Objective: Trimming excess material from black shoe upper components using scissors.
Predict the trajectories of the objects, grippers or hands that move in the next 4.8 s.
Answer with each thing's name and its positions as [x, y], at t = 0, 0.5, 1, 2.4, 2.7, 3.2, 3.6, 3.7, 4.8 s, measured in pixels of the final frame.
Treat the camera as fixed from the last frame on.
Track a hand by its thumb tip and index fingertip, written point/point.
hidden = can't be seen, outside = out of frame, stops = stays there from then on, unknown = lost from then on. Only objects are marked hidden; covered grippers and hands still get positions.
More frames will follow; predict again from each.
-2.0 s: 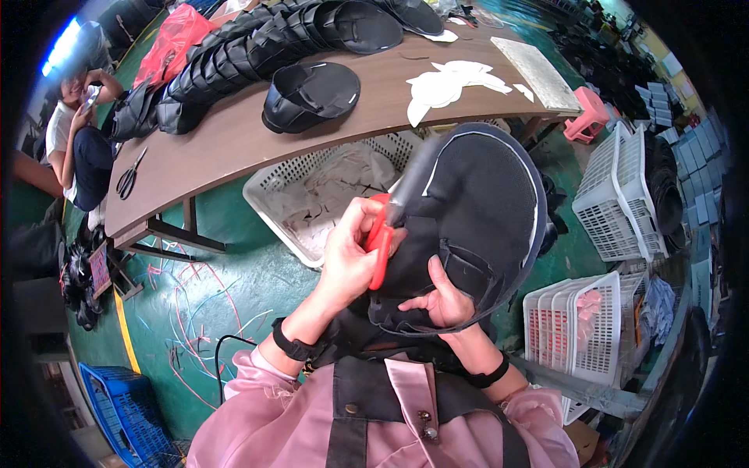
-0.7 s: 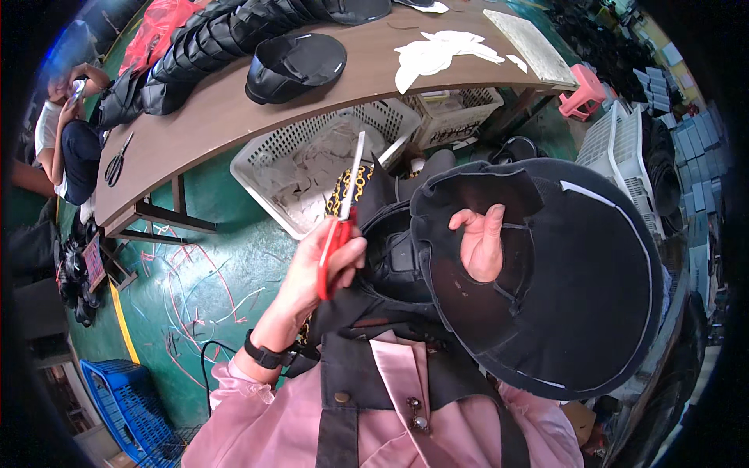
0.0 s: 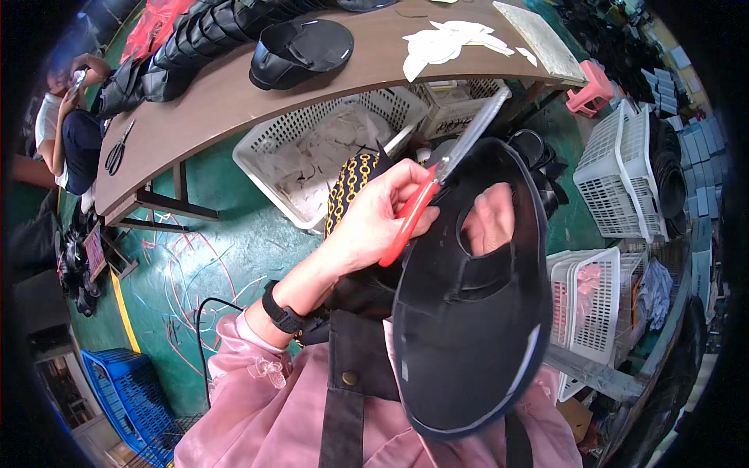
red-handled scissors: [435, 180] [377, 204] [388, 203] [367, 240] [361, 239] [369, 233] [370, 227] [365, 224] [331, 216]
black shoe upper: [474, 290] [446, 294] [437, 298] [407, 307] [406, 308] [402, 308] [406, 305] [408, 303] [401, 299]
left hand: [436, 217]/[430, 193] [396, 235]/[382, 215] [404, 240]/[404, 226] [382, 276]/[382, 249] [379, 277]/[378, 250] [384, 270]/[378, 250] [387, 264]/[380, 247] [386, 261]/[379, 244] [367, 250]/[359, 231]
right hand: [471, 203]/[470, 181] [465, 225]/[458, 215] [454, 226]/[442, 217] [393, 273]/[391, 279] [393, 273]/[390, 279] [387, 279]/[386, 282] [393, 259]/[388, 271] [393, 256]/[387, 268] [397, 254]/[394, 262]

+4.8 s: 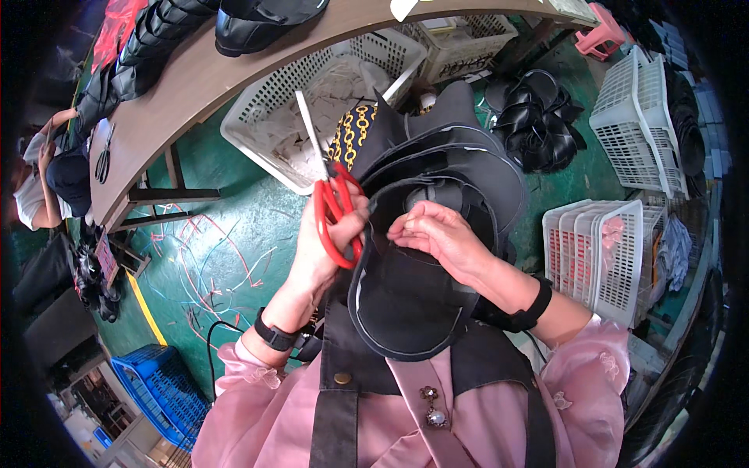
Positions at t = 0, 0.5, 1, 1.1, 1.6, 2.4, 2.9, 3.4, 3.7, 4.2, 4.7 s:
red-handled scissors: [326, 181] [343, 186] [364, 182] [371, 183] [356, 176] [369, 183] [333, 86] [356, 147] [340, 257] [332, 250] [343, 248]
black shoe upper: [415, 271] [420, 272] [423, 270] [426, 269] [422, 270] [423, 270] [437, 242] [464, 267] [462, 263] [455, 263] [441, 273]
left hand: [373, 217]/[361, 195] [378, 217]/[367, 197] [387, 217]/[378, 201] [389, 218]/[380, 202] [381, 213]/[372, 190] [391, 218]/[378, 194] [372, 156]/[375, 119] [383, 194]/[380, 167] [320, 282]/[318, 242] [296, 279]/[296, 241] [307, 280]/[309, 239]
right hand: [408, 218]/[405, 228] [398, 210]/[391, 215] [397, 215]/[395, 223] [396, 213]/[394, 223] [404, 206]/[401, 220] [398, 212]/[395, 225] [545, 151]/[544, 137] [485, 182]/[466, 171] [495, 183]/[483, 169] [486, 184]/[478, 171] [474, 192]/[461, 180]

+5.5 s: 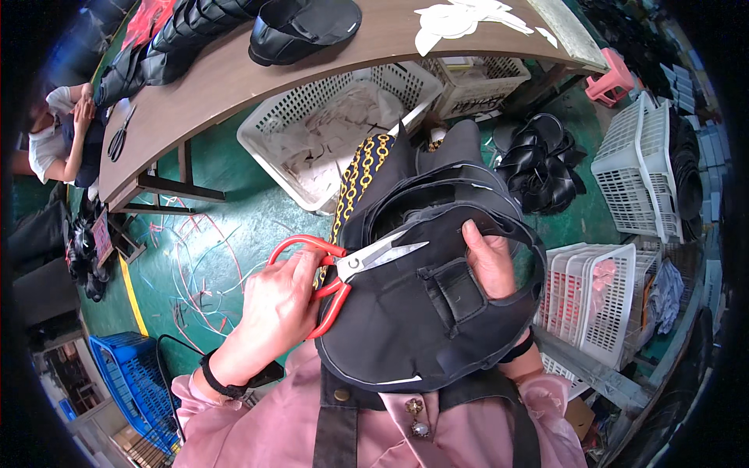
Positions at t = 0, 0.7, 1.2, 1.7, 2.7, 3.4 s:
red-handled scissors: [346, 267] [340, 265] [341, 260] [340, 256] [353, 252] [368, 257]
black shoe upper: [428, 297] [425, 300] [420, 300] [406, 303] [391, 309] [390, 296]
left hand: [314, 293]/[320, 261] [303, 291]/[315, 251] [305, 289]/[314, 247] [305, 278]/[312, 243] [316, 272]/[325, 244] [332, 274]/[342, 242]
right hand: [469, 224]/[457, 212] [465, 228]/[453, 218] [455, 225]/[444, 216] [441, 231]/[430, 243] [421, 243]/[411, 256] [470, 228]/[438, 222]

